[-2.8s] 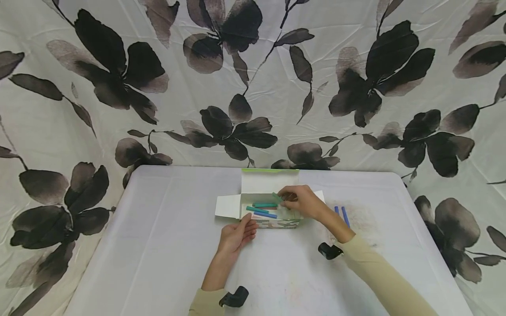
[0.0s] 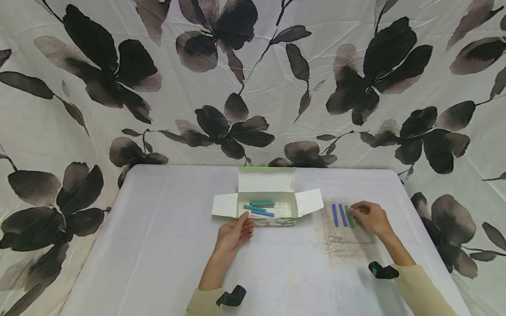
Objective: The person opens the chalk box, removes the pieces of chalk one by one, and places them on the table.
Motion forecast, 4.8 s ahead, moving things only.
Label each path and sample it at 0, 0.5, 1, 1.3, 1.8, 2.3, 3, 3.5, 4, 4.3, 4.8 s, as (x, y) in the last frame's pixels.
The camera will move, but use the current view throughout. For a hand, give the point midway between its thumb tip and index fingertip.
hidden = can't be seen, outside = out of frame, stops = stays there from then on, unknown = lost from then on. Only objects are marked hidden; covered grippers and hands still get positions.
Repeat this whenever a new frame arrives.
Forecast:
light blue chalk stick: (263, 213) (263, 213) (263, 213) (263, 213) (263, 213) (263, 213) (262, 212) (261, 215) (263, 212) (265, 207) (280, 195)
right hand: (342, 208) (342, 192) (328, 183) (313, 182) (289, 187) (269, 197) (259, 211) (260, 213) (260, 211) (261, 208) (276, 197)

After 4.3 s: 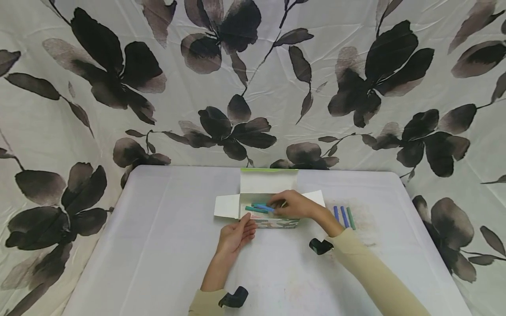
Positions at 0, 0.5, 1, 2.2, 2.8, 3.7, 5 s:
light blue chalk stick: (267, 208) (282, 196) (304, 183) (351, 199) (356, 224) (362, 218) (362, 218)
right hand: (263, 209) (278, 198) (299, 186) (345, 202) (349, 225) (343, 202) (290, 193)

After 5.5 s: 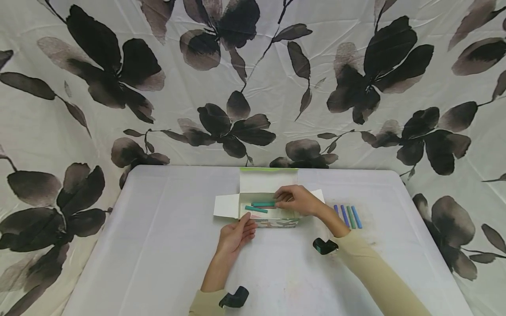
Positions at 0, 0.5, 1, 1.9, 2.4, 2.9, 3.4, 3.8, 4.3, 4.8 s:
pink chalk stick: (261, 216) (261, 216) (259, 216) (268, 207) (286, 195) (307, 187) (330, 184) (346, 192) (358, 203) (364, 214)
right hand: (268, 201) (256, 211) (256, 217) (264, 209) (281, 199) (300, 188) (323, 186) (338, 194) (349, 204) (355, 215)

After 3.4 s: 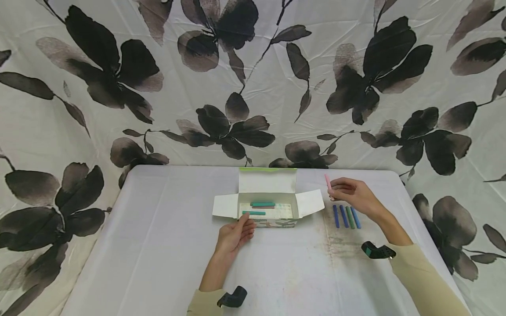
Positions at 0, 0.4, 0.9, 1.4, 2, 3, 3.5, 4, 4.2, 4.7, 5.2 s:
pink chalk stick: (329, 185) (345, 194) (357, 205) (363, 215) stops
right hand: (321, 188) (337, 195) (348, 206) (354, 217) (353, 208) (324, 182) (292, 185) (270, 194) (263, 200) (250, 211) (246, 213)

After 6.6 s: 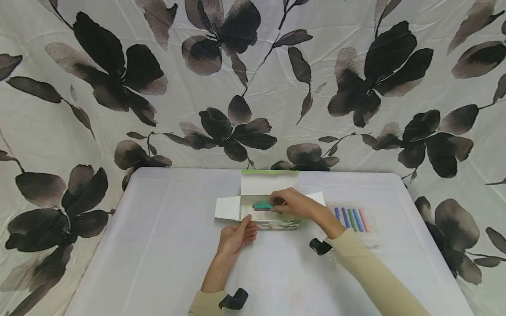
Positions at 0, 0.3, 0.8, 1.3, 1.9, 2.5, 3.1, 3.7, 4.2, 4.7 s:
teal chalk stick: (269, 206) (279, 202) (295, 197) (312, 198) (334, 208) (344, 224) (340, 243) (337, 239) stops
right hand: (263, 208) (270, 203) (285, 196) (304, 195) (326, 205) (336, 222) (332, 240) (333, 228) (332, 207) (314, 193)

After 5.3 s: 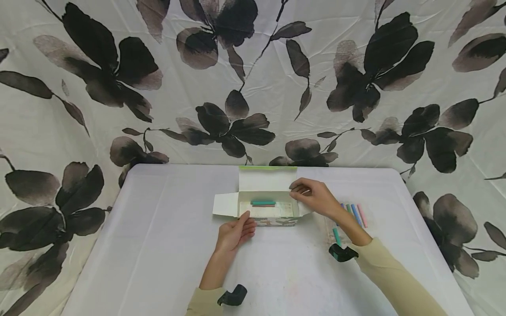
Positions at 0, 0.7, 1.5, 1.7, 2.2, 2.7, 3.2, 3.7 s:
pink chalk stick: hidden hidden hidden hidden hidden hidden (263, 210) (278, 201)
right hand: (283, 191) (260, 204) (247, 214) (248, 215) (254, 218) (255, 218) (257, 209) (270, 202)

